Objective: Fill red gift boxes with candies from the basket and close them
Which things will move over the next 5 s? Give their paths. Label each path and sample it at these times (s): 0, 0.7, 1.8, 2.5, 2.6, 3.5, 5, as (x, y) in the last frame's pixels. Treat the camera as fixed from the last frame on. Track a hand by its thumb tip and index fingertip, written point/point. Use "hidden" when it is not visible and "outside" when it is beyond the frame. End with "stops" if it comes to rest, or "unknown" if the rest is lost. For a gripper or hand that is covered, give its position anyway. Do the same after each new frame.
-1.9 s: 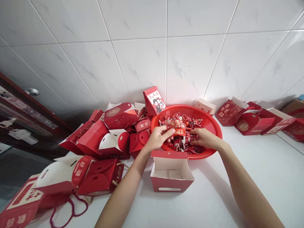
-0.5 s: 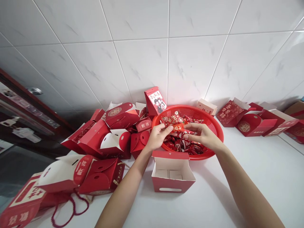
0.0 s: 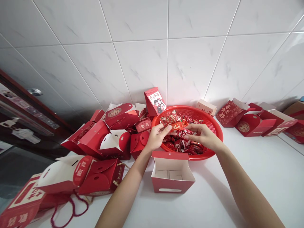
left hand: (174, 126)/(176, 126) (175, 126)/(176, 127) (174, 124)/(171, 130) (176, 126)/(172, 133) (176, 127)/(172, 134) (174, 127)/(168, 136) (166, 122)/(165, 129)
right hand: (182, 136)/(182, 134) (181, 138)/(180, 133) (180, 137)/(188, 132) (179, 133)/(180, 131) (180, 132)/(181, 132) (177, 133)/(182, 132) (197, 129)/(192, 130)

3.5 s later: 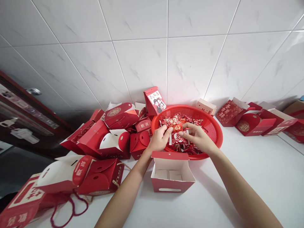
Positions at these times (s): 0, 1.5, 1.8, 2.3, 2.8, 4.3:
left hand: (174, 127)/(167, 135) (166, 121)/(165, 128) (166, 121)/(162, 130) (167, 122)/(164, 130) (168, 122)/(166, 130) (161, 119)/(167, 122)
right hand: (177, 133)/(181, 132) (197, 129)/(192, 130) (195, 133)/(189, 135) (195, 143)/(192, 142) (188, 137)/(192, 133) (186, 137)/(189, 133)

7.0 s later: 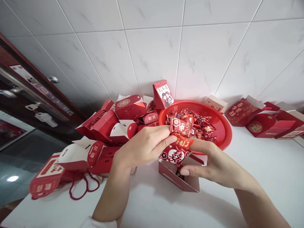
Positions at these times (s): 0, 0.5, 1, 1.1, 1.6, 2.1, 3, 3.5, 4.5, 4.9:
bunch of red candy packets: (178, 137) (176, 134) (178, 141) (177, 140) (175, 134) (175, 137) (182, 145) (182, 149) (171, 170) (176, 170)
left hand: (173, 136)/(159, 147) (169, 135)/(158, 147) (174, 141)/(159, 149) (173, 139)/(158, 147) (173, 132)/(165, 142) (174, 136)/(162, 146) (172, 151)/(155, 158) (172, 153)/(150, 156) (167, 145)/(168, 152) (165, 145)/(160, 155)
right hand: (178, 168)/(177, 160) (191, 170)/(182, 162) (194, 169)/(187, 179) (194, 171)/(186, 181) (187, 171)/(186, 186) (188, 176)/(190, 194) (189, 172)/(182, 183) (190, 172)/(196, 184) (184, 167)/(191, 185) (192, 163)/(184, 174)

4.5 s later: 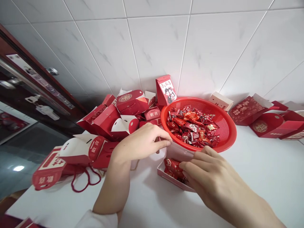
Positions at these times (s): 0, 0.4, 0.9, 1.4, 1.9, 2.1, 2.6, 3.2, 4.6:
red gift box with window: (177, 168) (182, 170) (184, 169) (186, 182) (185, 203) (179, 202) (184, 197) (185, 183) (191, 178)
bunch of red candy packets: (175, 168) (180, 169) (180, 169) (178, 187) (178, 200) (180, 207) (180, 203) (184, 185) hidden
left hand: (169, 142)/(171, 150) (167, 142)/(162, 152) (166, 140)/(163, 148) (166, 162)/(167, 168) (165, 179)/(170, 188) (164, 178)/(173, 182) (163, 184)/(177, 164) (163, 186)/(169, 165) (178, 152)/(185, 157)
right hand: (188, 165)/(194, 184) (196, 162)/(187, 173) (208, 166)/(202, 159) (213, 208)/(201, 175) (198, 208)/(192, 191) (200, 209)/(198, 205) (205, 210)/(201, 205) (195, 195)/(206, 184) (207, 165)/(204, 154)

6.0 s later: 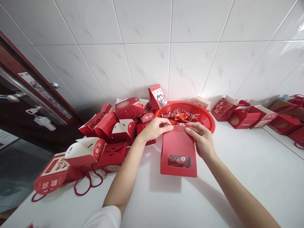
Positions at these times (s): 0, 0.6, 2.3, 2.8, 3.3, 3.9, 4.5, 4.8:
red gift box with window: (179, 152) (178, 152) (289, 148) (264, 144) stops
red gift box with gold lettering: (224, 109) (224, 109) (224, 109) (223, 107) (234, 102) (188, 144) (175, 145) (175, 143)
left hand: (176, 127)/(172, 131) (181, 134)/(178, 136) (200, 159)/(204, 157) (214, 202)/(214, 199) (216, 202)/(214, 197) (172, 134)/(178, 135) (172, 139)/(168, 153) (167, 143)/(171, 148)
right hand: (186, 128)/(186, 126) (184, 133)/(183, 136) (290, 121)/(286, 119) (224, 106)/(227, 105) (248, 102)/(247, 102) (202, 142)/(199, 144) (182, 150)/(179, 152) (182, 150)/(185, 157)

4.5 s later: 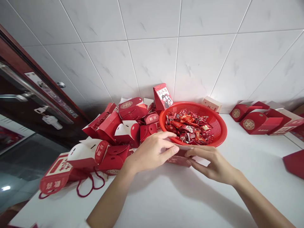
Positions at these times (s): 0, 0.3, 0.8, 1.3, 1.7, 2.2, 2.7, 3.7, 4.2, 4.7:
red gift box with gold lettering: (181, 156) (181, 154) (182, 158) (181, 156) (183, 156) (184, 160) (187, 162) (185, 161) (184, 159) (183, 159)
left hand: (178, 147)/(172, 162) (172, 150)/(176, 155) (165, 159)/(186, 152) (162, 150)/(179, 147) (168, 151)/(180, 155) (167, 157)/(179, 155) (175, 155)/(182, 162) (179, 151)/(187, 153) (179, 150)/(186, 151) (181, 127)/(184, 127)
right hand: (189, 160)/(186, 162) (189, 160)/(192, 168) (199, 157)/(188, 158) (197, 155)/(188, 155) (191, 153)/(190, 158) (204, 153)/(194, 151) (197, 125)/(192, 115) (195, 126)/(184, 119) (194, 127)/(188, 125) (185, 131)/(188, 129)

